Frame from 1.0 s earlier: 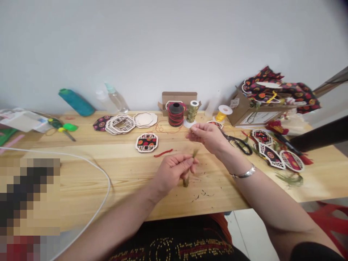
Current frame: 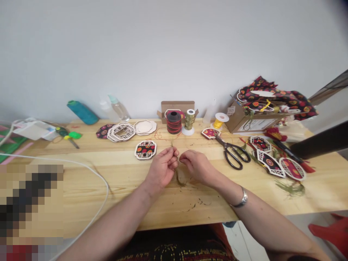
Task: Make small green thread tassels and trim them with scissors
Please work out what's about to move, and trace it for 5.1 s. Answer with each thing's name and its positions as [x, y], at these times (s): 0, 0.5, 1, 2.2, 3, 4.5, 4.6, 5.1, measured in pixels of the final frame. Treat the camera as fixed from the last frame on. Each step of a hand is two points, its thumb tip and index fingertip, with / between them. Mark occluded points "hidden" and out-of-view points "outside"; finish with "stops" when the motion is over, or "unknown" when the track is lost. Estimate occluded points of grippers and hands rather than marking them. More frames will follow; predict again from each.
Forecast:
green thread bundle: [177, 168] [177, 170] [178, 169] [179, 169] [178, 168] [193, 149] [193, 148] [187, 159]
left hand: [176, 149]/[176, 150] [179, 148]/[180, 150] [181, 151]/[183, 155] [184, 155]/[186, 160] [183, 155]/[186, 157] [186, 157]/[189, 160] [186, 157]/[188, 155] [187, 156]/[193, 166]
right hand: [183, 159]/[180, 161] [183, 153]/[181, 148] [183, 152]/[183, 149] [184, 151]/[186, 154] [190, 142]/[187, 146] [207, 133]/[205, 137] [209, 132]/[207, 136] [190, 156]/[191, 159]

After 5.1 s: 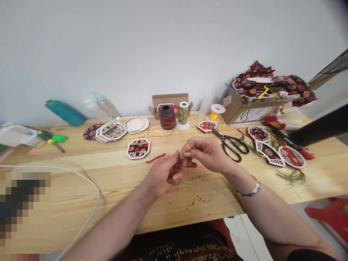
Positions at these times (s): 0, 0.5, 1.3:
left hand: [182, 152]/[188, 163] [185, 154]/[182, 163] [177, 149]/[179, 154]
right hand: [184, 153]/[186, 156] [184, 172]/[182, 177] [201, 219]/[185, 217]

